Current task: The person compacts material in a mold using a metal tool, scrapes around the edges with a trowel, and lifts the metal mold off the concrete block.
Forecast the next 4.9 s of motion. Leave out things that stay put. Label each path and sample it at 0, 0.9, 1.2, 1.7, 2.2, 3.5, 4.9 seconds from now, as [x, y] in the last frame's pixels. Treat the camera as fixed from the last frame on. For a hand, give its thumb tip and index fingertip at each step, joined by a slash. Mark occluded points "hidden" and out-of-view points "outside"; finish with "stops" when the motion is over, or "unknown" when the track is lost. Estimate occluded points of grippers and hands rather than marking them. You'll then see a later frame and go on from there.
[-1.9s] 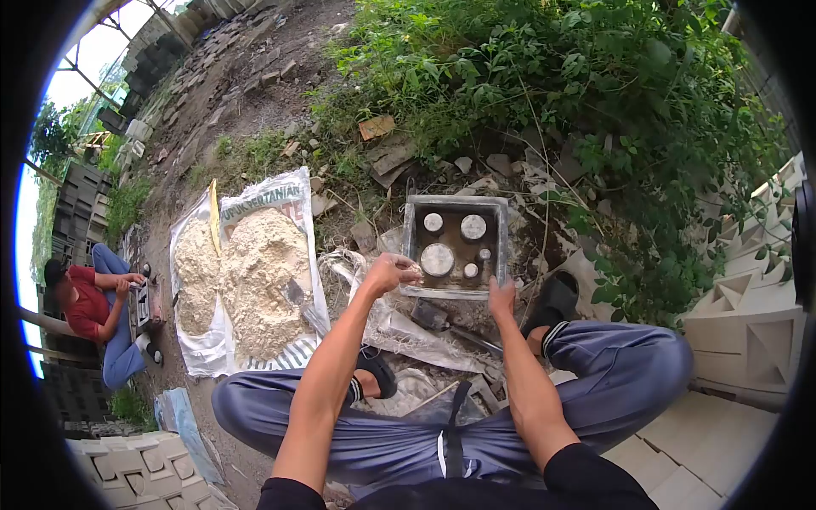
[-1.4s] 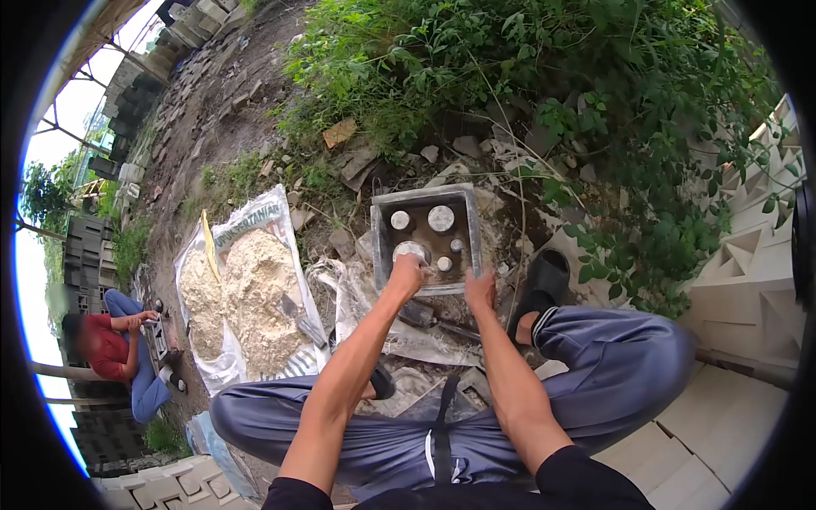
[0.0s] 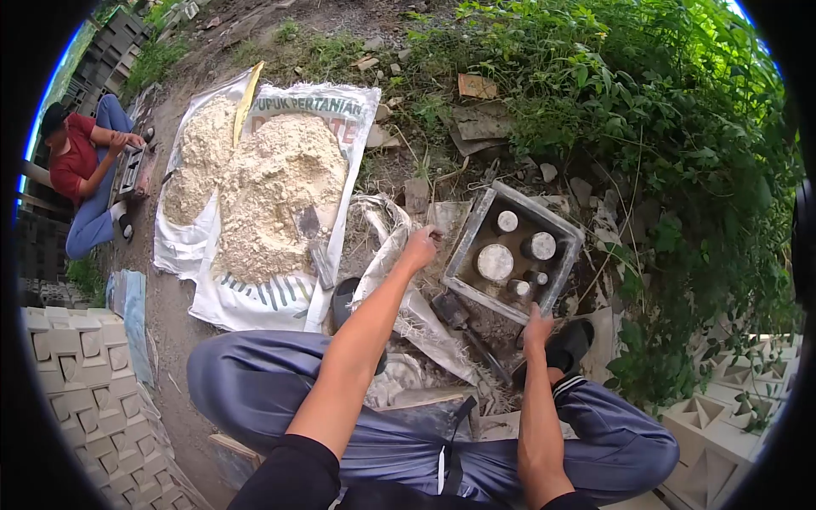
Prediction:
left hand: [433, 242]/[440, 231] [428, 269]/[444, 259] [464, 217]/[466, 207] [476, 210]/[476, 206] [468, 223]/[469, 219] [448, 251]/[443, 249] [475, 206]/[477, 202]
right hand: [535, 304]/[538, 304] [535, 305]/[536, 305] [535, 306]/[537, 304] [535, 304]/[536, 303] [534, 303]/[537, 302] [533, 306]/[537, 304] [558, 259]/[560, 254]

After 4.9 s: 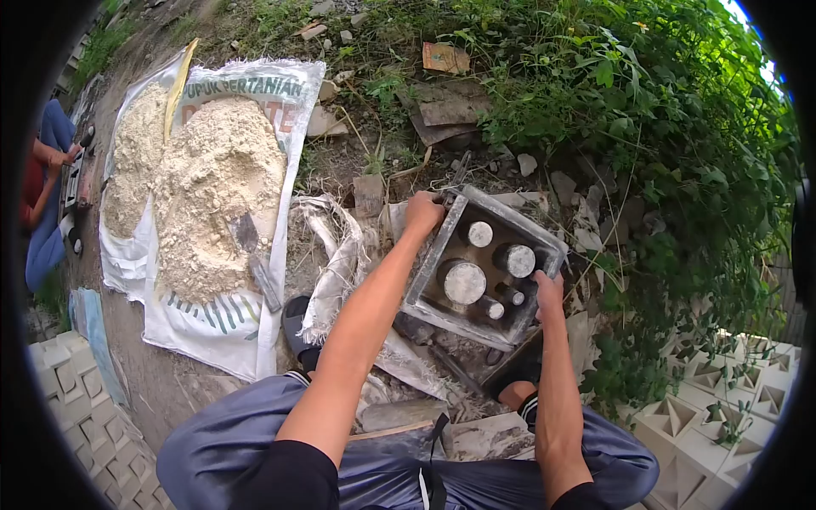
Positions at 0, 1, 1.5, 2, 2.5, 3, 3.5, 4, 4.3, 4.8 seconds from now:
square metal block mold with round pegs: [485, 268] [492, 277] [491, 275] [494, 276] [482, 268] [474, 265] [471, 265] [470, 260] [465, 259] [477, 263]
left hand: [439, 208]/[442, 202] [421, 274]/[416, 273] [428, 288]/[414, 279] [444, 273]/[422, 267] [395, 287]/[406, 290] [397, 260]/[389, 269] [438, 280]/[419, 262] [435, 296]/[429, 255] [428, 293]/[426, 254] [429, 285]/[425, 253]
right hand: [536, 272]/[538, 264] [522, 315]/[526, 303] [525, 316]/[531, 309] [540, 288]/[559, 274] [440, 182]/[465, 178] [449, 184]/[467, 189] [460, 182]/[465, 181] [464, 177]/[470, 187] [458, 175]/[464, 185] [452, 165]/[463, 184]

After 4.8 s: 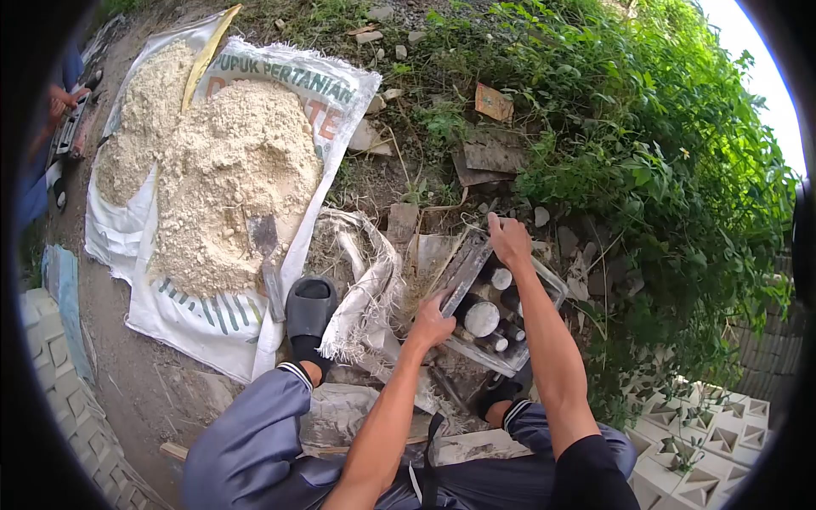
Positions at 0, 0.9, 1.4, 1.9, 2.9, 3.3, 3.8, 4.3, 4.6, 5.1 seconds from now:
square metal block mold with round pegs: [497, 303] [504, 307] [506, 310] [499, 304] [503, 306] [512, 314] [501, 308] stops
left hand: [451, 316]/[448, 286] [462, 251]/[456, 245] [427, 304]/[424, 294] [409, 304]/[411, 302] [405, 313]/[411, 304] [422, 329]/[426, 315] [422, 306]/[427, 293] [415, 325]/[418, 310] [441, 364]/[443, 343] [463, 374]/[471, 357]
right hand: [493, 215]/[494, 231] [566, 277]/[543, 293] [520, 332]/[516, 321] [502, 339]/[494, 346] [511, 346]/[502, 345] [521, 346]/[514, 338] [517, 324]/[512, 317] [520, 329]/[519, 318] [511, 345]/[512, 327] [489, 377]/[500, 362]

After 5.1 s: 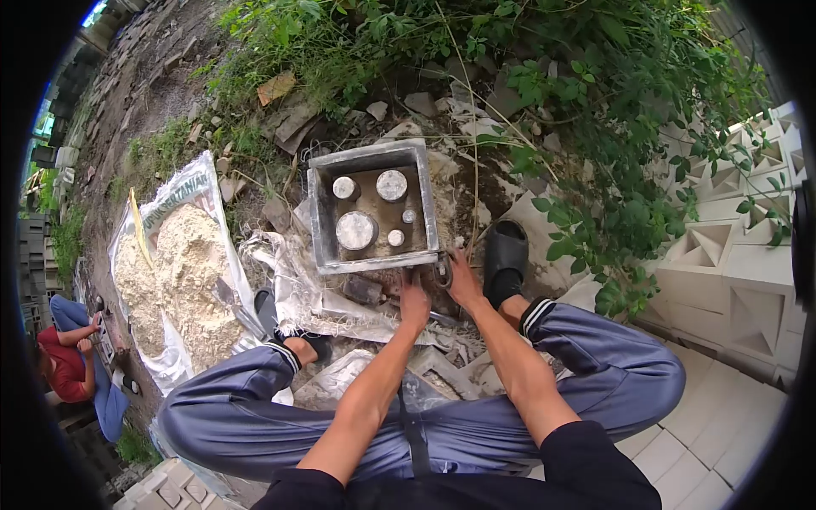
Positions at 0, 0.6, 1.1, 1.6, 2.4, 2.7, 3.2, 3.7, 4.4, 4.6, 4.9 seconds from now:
left hand: [422, 289]/[415, 269] [413, 284]/[415, 268] [353, 295]/[343, 277] [301, 292]/[301, 285] [189, 313]/[184, 310] [185, 303]/[188, 292] [253, 287]/[252, 263] [311, 223]/[292, 214] [318, 214]/[313, 225] [320, 214]/[315, 223] [322, 220]/[318, 227]
right hand: [443, 275]/[441, 253] [419, 288]/[423, 274] [368, 280]/[359, 271] [294, 269]/[280, 276] [194, 283]/[207, 270] [236, 248]/[244, 230] [372, 169]/[372, 168] [418, 217]/[443, 201] [417, 208]/[436, 208] [418, 209]/[435, 210] [421, 218]/[442, 212]

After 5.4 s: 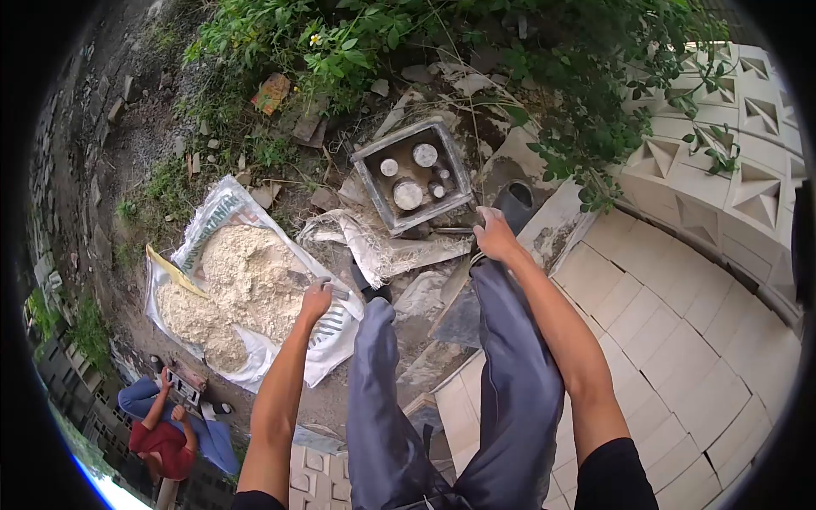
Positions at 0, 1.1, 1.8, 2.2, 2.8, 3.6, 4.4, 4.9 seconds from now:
left hand: [330, 284]/[331, 279] [399, 110]/[385, 120] [392, 131]/[389, 136] [389, 130]/[389, 135] [384, 120]/[379, 129] [408, 139]/[396, 130] [419, 182]/[418, 157] [414, 211]/[435, 187]
right hand: [477, 228]/[483, 205] [464, 221]/[440, 218] [430, 215]/[424, 208] [417, 219]/[415, 214] [446, 218]/[432, 212] [434, 203]/[443, 208] [451, 230]/[463, 228] [463, 254]/[471, 244]

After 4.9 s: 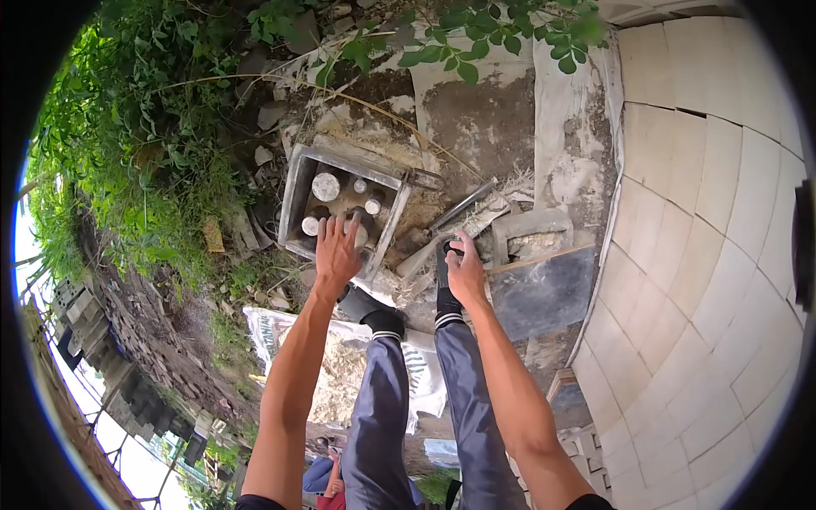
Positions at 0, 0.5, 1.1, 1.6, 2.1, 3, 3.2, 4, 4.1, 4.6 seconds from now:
left hand: [361, 249]/[357, 211] [354, 255]/[351, 219] [308, 248]/[313, 253] [312, 241]/[317, 241] [314, 243]/[314, 243] [310, 244]/[308, 248] [306, 246]/[306, 246] [303, 268]/[319, 240] [316, 269]/[333, 245] [335, 274]/[348, 262]
right hand: [452, 254]/[459, 232] [387, 246]/[400, 219] [344, 184]/[343, 151] [346, 172]/[354, 161] [335, 173]/[343, 147] [349, 174]/[347, 150] [346, 172]/[342, 150] [330, 163]/[345, 149] [330, 162]/[345, 153] [367, 157]/[375, 161]

